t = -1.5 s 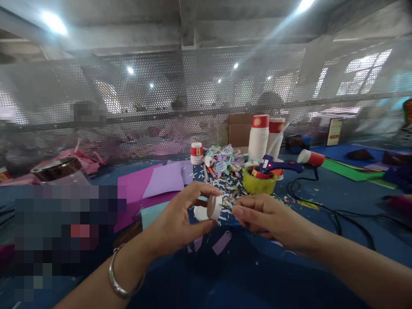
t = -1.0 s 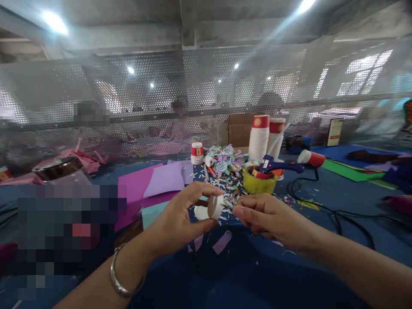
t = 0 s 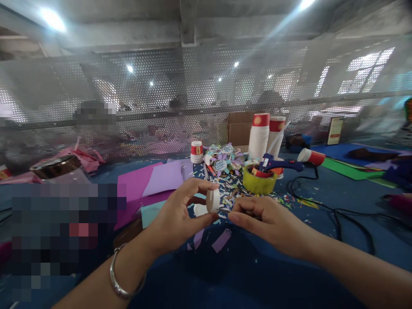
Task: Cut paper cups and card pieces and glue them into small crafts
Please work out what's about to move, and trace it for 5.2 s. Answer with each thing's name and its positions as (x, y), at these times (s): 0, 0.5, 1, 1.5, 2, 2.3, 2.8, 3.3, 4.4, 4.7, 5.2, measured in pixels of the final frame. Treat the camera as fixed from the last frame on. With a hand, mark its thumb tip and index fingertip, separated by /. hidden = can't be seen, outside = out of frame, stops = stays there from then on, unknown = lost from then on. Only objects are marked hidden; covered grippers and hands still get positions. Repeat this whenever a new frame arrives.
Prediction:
white paper cup bottom: (213, 201) (211, 201) (220, 217) (222, 226) (218, 235) (221, 242) (216, 210) (218, 212) (219, 216) stops
small metal thread snips: (228, 215) (226, 215) (237, 210) (239, 209) (239, 214) (237, 211) (235, 200) (232, 205) stops
left hand: (219, 217)/(219, 190) (215, 212)/(220, 190) (226, 212)/(229, 225) (223, 218)/(222, 232) (225, 225)/(224, 239) (235, 234)/(229, 248) (224, 203)/(220, 215) (225, 213)/(227, 219) (227, 213)/(221, 225) stops
right hand: (227, 214)/(245, 228) (227, 213)/(247, 228) (229, 216)/(232, 215) (228, 215)/(239, 221) (225, 223)/(236, 229) (234, 234)/(244, 236) (234, 204)/(235, 211) (231, 215)/(234, 215) (231, 213)/(247, 224) stops

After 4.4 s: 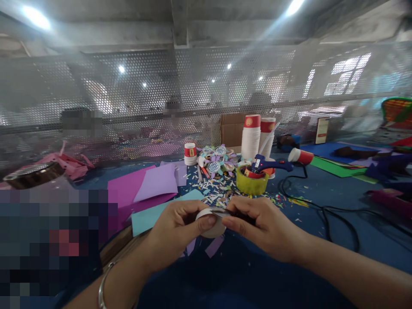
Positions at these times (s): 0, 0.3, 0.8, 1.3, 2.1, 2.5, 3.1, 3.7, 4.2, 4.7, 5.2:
white paper cup bottom: (210, 222) (210, 224) (207, 224) (205, 219) (212, 223) (215, 217) (202, 208) (201, 206) (201, 208) (205, 213) (204, 210)
small metal thread snips: (225, 212) (225, 212) (225, 212) (227, 201) (233, 204) (230, 202) (224, 206) (220, 216) (218, 219) (221, 220) (218, 224)
left hand: (218, 218)/(212, 231) (218, 219)/(211, 231) (217, 218)/(210, 231) (216, 212)/(213, 217) (226, 230)/(221, 226) (229, 241)/(219, 204) (208, 223)/(205, 197) (200, 219)/(208, 199) (200, 217)/(210, 198) (213, 229)/(211, 201) (213, 226)/(207, 198)
right hand: (223, 218)/(239, 229) (222, 219)/(239, 229) (222, 216)/(239, 229) (223, 197)/(234, 212) (218, 215)/(227, 215) (224, 210)/(228, 212) (220, 212)/(223, 218) (217, 221)/(229, 231) (217, 221)/(232, 233) (220, 219)/(236, 234) (218, 225)/(231, 238)

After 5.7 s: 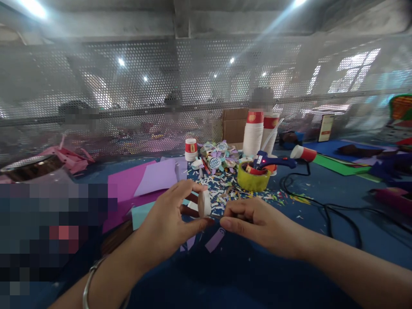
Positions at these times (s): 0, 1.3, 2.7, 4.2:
white paper cup bottom: (204, 204) (216, 219) (209, 196) (208, 221)
small metal thread snips: (218, 219) (234, 205) (223, 198) (233, 205)
left hand: (212, 219)/(209, 193) (222, 219)/(227, 225) (203, 202)/(214, 187) (211, 222)/(207, 229)
right hand: (219, 223)/(236, 236) (219, 215)/(227, 217) (225, 195)/(234, 219) (217, 216)/(227, 216)

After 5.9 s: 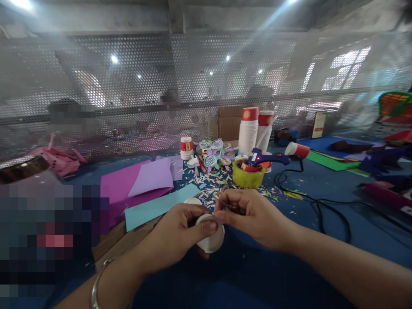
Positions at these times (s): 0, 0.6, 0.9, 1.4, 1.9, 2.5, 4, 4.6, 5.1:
white paper cup bottom: (210, 233) (211, 233) (209, 233) (213, 229) (211, 234) (202, 211) (206, 217) (202, 221) (175, 196)
small metal thread snips: (230, 206) (226, 198) (227, 200) (228, 198) (226, 200) (219, 205) (221, 211) (225, 194) (224, 198)
left hand: (224, 229)/(220, 237) (227, 222)/(219, 239) (224, 221)/(217, 238) (224, 219)/(216, 240) (226, 224)/(220, 246) (209, 206)/(208, 218) (214, 219)/(211, 231) (215, 218)/(210, 226) (182, 184)/(178, 186)
right hand: (212, 217)/(218, 219) (210, 217)/(220, 216) (211, 218)/(220, 218) (215, 216)/(224, 217) (216, 216)/(224, 218) (215, 214)/(219, 216) (217, 221)/(233, 227) (221, 196)/(237, 208) (215, 204)/(229, 208)

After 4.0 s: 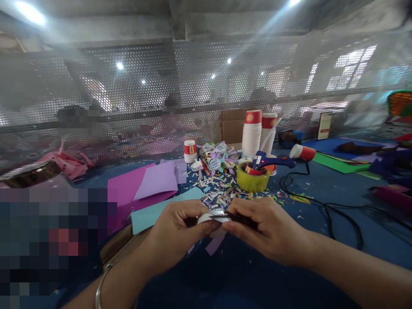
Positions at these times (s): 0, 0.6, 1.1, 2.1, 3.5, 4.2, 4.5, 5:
white paper cup bottom: (212, 221) (209, 225) (181, 199) (172, 186) (202, 203) (207, 204) (204, 202) hidden
white paper cup bottom: (198, 206) (198, 206) (198, 206) (201, 182) (201, 199) (206, 200) (202, 197) (203, 206)
small metal thread snips: (227, 215) (231, 197) (229, 202) (222, 175) (221, 207) (223, 196) (224, 195) (222, 200)
left hand: (220, 223)/(218, 235) (222, 222)/(216, 231) (188, 188)/(183, 189) (177, 182)/(175, 175) (209, 206)/(207, 191) (211, 207)/(212, 194) (207, 202)/(207, 188) (202, 198)/(202, 203)
right hand: (224, 225)/(239, 231) (226, 200)/(243, 212) (220, 208)/(234, 212) (211, 186)/(220, 193) (216, 209)/(211, 204) (218, 198)/(222, 201) (215, 196)/(217, 200) (212, 204)/(217, 206)

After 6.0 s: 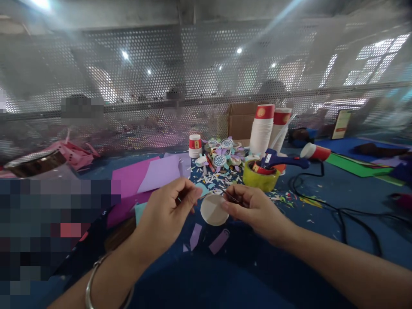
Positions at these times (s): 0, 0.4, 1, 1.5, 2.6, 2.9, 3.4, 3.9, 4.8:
white paper cup bottom: (214, 209) (212, 210) (212, 228) (198, 195) (204, 199) (204, 200) (202, 200) (204, 203) (204, 205)
small metal thread snips: (232, 198) (230, 199) (231, 209) (226, 201) (218, 215) (220, 216) (221, 213) (223, 211) (224, 210)
left hand: (200, 188)/(195, 202) (200, 189)/(205, 190) (215, 239)/(205, 222) (207, 211)/(192, 207) (210, 213)/(201, 217) (208, 214)/(200, 217) (209, 215)/(200, 206) (203, 214)/(201, 215) (205, 213)/(203, 213)
right hand: (220, 204)/(230, 207) (217, 206)/(227, 208) (218, 220)/(223, 217) (220, 206)/(217, 205) (215, 220)/(221, 226) (216, 221)/(222, 228) (218, 214)/(225, 222) (217, 213)/(229, 224) (219, 211)/(229, 222)

